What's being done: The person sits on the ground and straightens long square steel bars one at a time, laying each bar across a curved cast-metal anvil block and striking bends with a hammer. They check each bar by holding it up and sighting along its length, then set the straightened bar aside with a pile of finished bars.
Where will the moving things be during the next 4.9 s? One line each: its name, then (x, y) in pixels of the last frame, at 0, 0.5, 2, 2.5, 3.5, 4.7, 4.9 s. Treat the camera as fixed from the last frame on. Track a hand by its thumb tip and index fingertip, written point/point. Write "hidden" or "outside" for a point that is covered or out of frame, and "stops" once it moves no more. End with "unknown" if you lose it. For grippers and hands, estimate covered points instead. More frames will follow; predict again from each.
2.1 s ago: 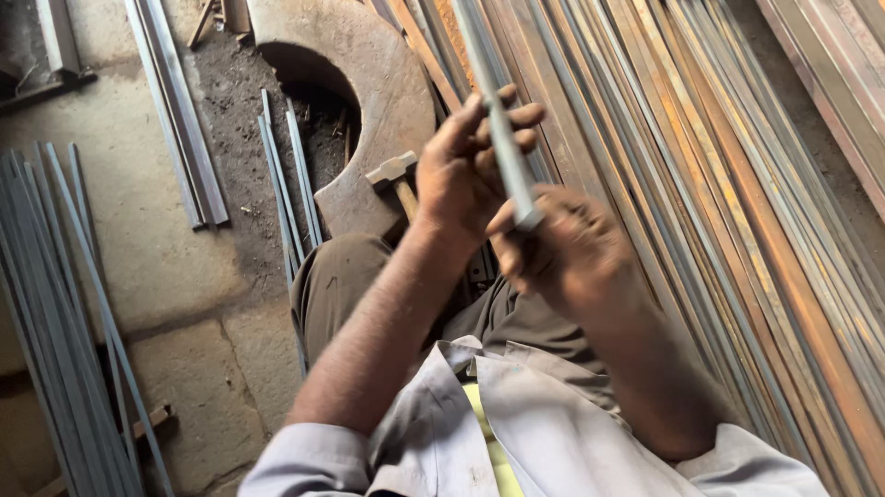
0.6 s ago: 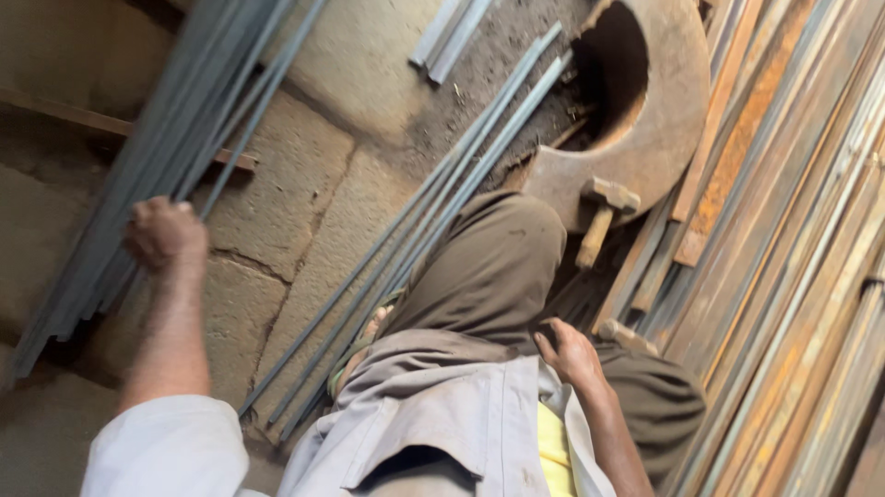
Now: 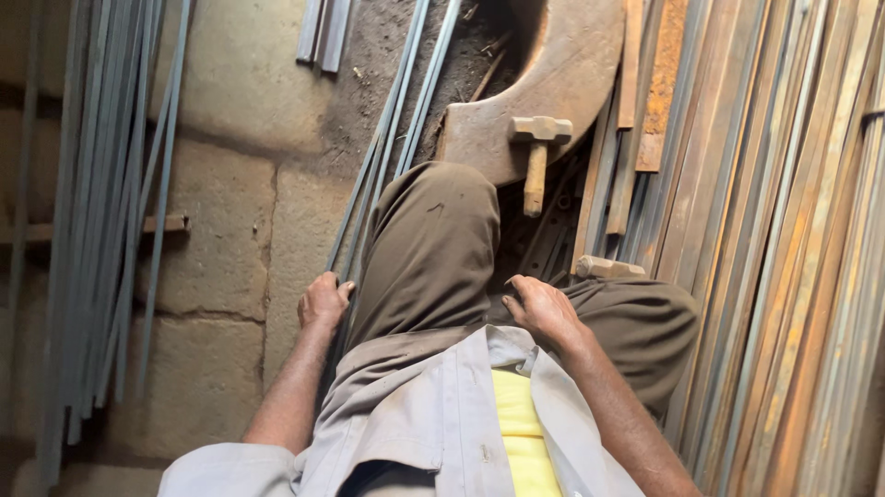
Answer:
wooden-handled hammer: (538, 152) (538, 152) (583, 117) (566, 72) (571, 155) stops
long square steel bar: (350, 221) (346, 205) (315, 235) (314, 235) (440, 131) (808, 71) (817, 74)
left hand: (352, 281)/(335, 284) (334, 280)/(337, 279) (207, 307)/(183, 339) (201, 316)/(172, 340) (335, 229)/(333, 229) (742, 106)/(757, 137) (751, 100)/(758, 136)
right hand: (505, 300)/(512, 286) (497, 299)/(504, 284) (562, 151)/(555, 163) (542, 113)/(546, 119) (526, 240)/(543, 219) (831, 246)/(747, 223) (821, 235)/(762, 229)

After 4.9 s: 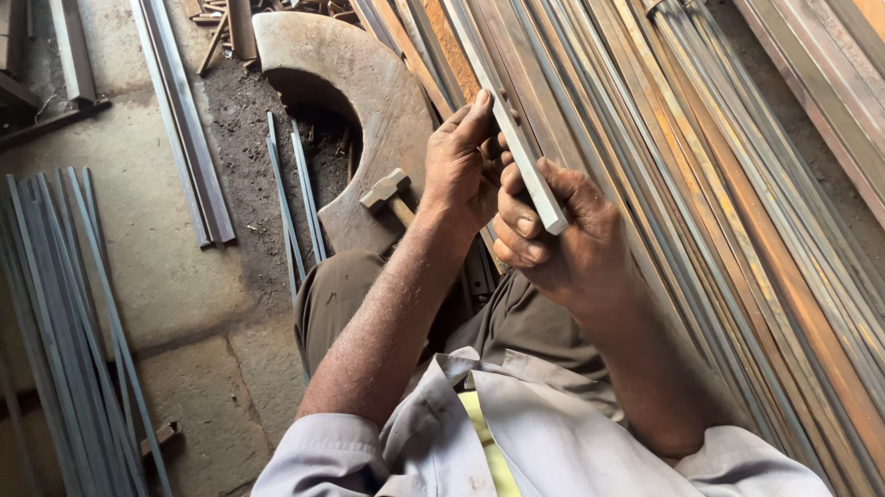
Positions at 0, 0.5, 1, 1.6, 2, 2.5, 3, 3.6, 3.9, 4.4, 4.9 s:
wooden-handled hammer: (396, 202) (396, 202) (396, 202) (405, 204) (388, 176) (376, 144) (412, 209) (368, 208) (368, 208) (368, 208) (394, 205)
long square steel bar: (478, 62) (483, 67) (480, 81) (359, 180) (364, 182) (366, 179) (354, 205) (228, 153) outside (262, 335) (302, 383)
left hand: (478, 92)/(504, 110) (484, 95)/(509, 109) (477, 109)/(509, 108) (330, 250)/(329, 251) (338, 243)/(337, 247) (338, 248)/(337, 252) (312, 362)/(310, 381) (261, 325)/(269, 324) (136, 353)/(100, 335) (223, 455)/(216, 480) (264, 458)/(264, 466)
right hand: (552, 159)/(510, 180) (558, 158)/(518, 180) (549, 159)/(505, 186) (416, 236)/(431, 205) (387, 180)/(394, 200) (371, 177)/(392, 155) (420, 233)/(431, 234) (210, 144)/(181, 127) outside (239, 387)/(239, 365) (415, 238)/(430, 229)

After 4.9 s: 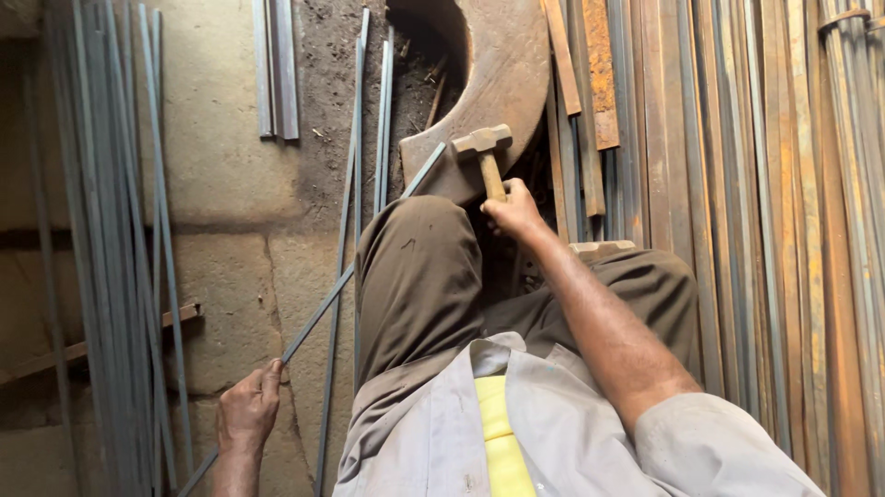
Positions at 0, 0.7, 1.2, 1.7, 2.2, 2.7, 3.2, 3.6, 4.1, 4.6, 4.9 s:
wooden-handled hammer: (487, 160) (476, 123) (495, 114) (500, 130) (558, 167) stops
long square steel bar: (325, 304) (326, 300) (322, 305) (318, 304) (386, 204) (453, 71) (591, 84) (652, 36) (672, 38) (572, 85) (384, 173)
left hand: (275, 363)/(271, 369) (273, 363)/(265, 381) (274, 373)/(257, 398) (273, 371)/(250, 393) (332, 300)/(331, 288) (400, 151)/(396, 148) (571, 92)/(582, 102) (623, 41)/(640, 55) (634, 33)/(655, 53) (564, 91)/(566, 106) (372, 189)/(367, 208)
right hand: (479, 197)/(495, 191) (468, 160)/(489, 157) (477, 158)/(490, 165) (479, 176)/(495, 176) (498, 226)/(515, 202) (480, 283)/(485, 264) (597, 213)/(554, 216) (704, 154)/(646, 165) (725, 138)/(682, 148) (549, 204)/(528, 221) (502, 215)/(502, 203)

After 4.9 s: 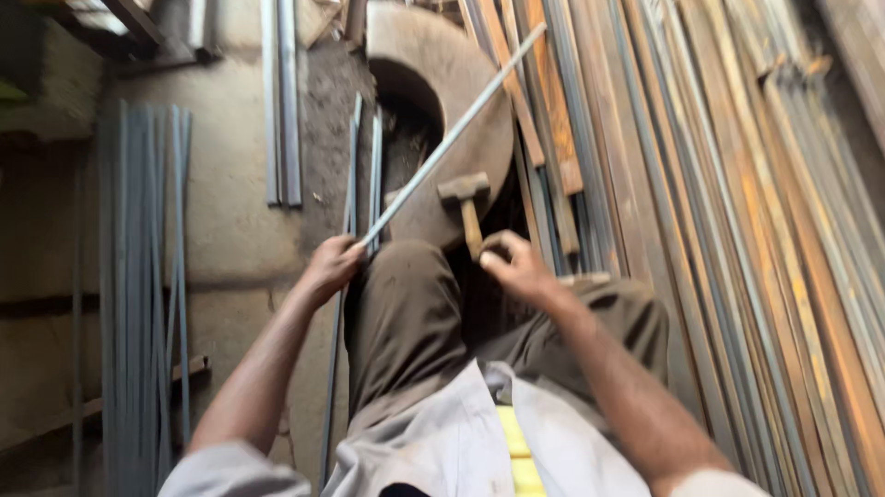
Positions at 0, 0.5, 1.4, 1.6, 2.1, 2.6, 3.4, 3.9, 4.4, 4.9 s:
wooden-handled hammer: (467, 207) (449, 193) (453, 147) (463, 200) (461, 209) stops
long square steel bar: (376, 228) (344, 312) (352, 312) (354, 328) (298, 382) (142, 383) hidden hidden hidden hidden
long square steel bar: (353, 266) (353, 266) (353, 266) (353, 266) (353, 266) (353, 266) (353, 266) (352, 297) (315, 305) (347, 290)
left hand: (365, 242)/(362, 260) (296, 374)/(301, 381) (302, 385)/(310, 397) (329, 383)/(331, 396) (303, 411)/(306, 420) (147, 415)/(142, 428) (374, 380)/(356, 382) (363, 383)/(351, 383) (299, 395)/(304, 403) (319, 327)/(307, 341)
right hand: (482, 257)/(483, 247) (469, 226)/(470, 238) (469, 198)/(479, 207) (478, 235)/(487, 243) (493, 235)/(493, 243) (487, 250)/(489, 257) (475, 294)/(481, 284) (472, 303)/(478, 283) (472, 289)/(486, 278) (460, 289)/(471, 274)

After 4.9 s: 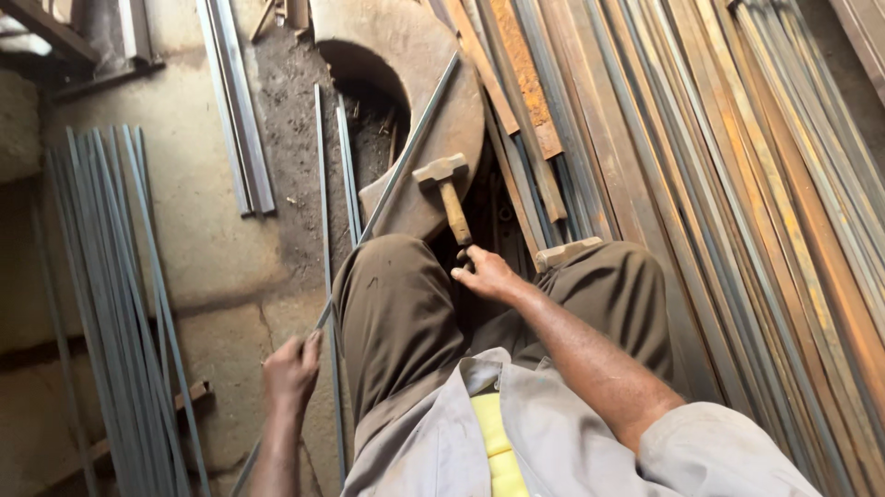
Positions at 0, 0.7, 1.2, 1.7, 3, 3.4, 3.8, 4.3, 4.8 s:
wooden-handled hammer: (447, 191) (447, 191) (447, 191) (447, 191) (452, 189) (448, 123) (435, 138) (461, 190) (457, 192)
long square steel bar: (336, 293) (367, 198) (534, 121) (571, 64) (378, 218) (377, 235) (377, 237) (375, 231) (451, 108)
left hand: (315, 333)/(307, 348) (328, 264)/(323, 280) (535, 163)/(554, 171) (564, 108)/(596, 110) (334, 303)/(336, 313) (337, 316)/(343, 321) (337, 317)/(339, 327) (330, 323)/(336, 335) (422, 216)/(432, 223)
right hand: (453, 272)/(462, 255) (468, 306)/(472, 286) (572, 256)/(540, 249) (653, 193)/(587, 175) (459, 220)/(464, 214) (455, 156)/(461, 165) (443, 163)/(456, 155) (462, 211)/(472, 216) (499, 273)/(491, 267)

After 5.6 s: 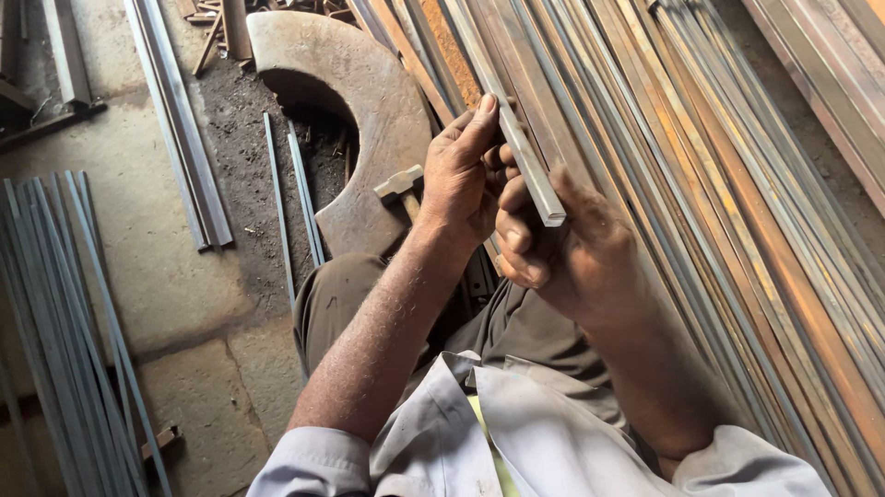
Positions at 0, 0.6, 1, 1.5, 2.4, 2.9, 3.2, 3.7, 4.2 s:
long square steel bar: (481, 62) (422, 136) (333, 250) (153, 478) (52, 375) stops
long square steel bar: (290, 290) (290, 290) (290, 290) (290, 290) (290, 290) (293, 319) (291, 312) (249, 292) (316, 280)
left hand: (482, 99)/(508, 109) (415, 155)/(420, 169) (337, 359)/(332, 375) (241, 479)/(254, 493) (354, 386)/(352, 388) (333, 377)/(331, 378) (318, 392)/(307, 403) (265, 419)/(272, 431) (294, 385)/(293, 384)
right hand: (576, 169)/(503, 174) (468, 273)/(460, 288) (475, 305)/(475, 301) (482, 311)/(483, 297) (473, 339)/(474, 322) (462, 345)/(462, 326) (455, 346)/(461, 332) stops

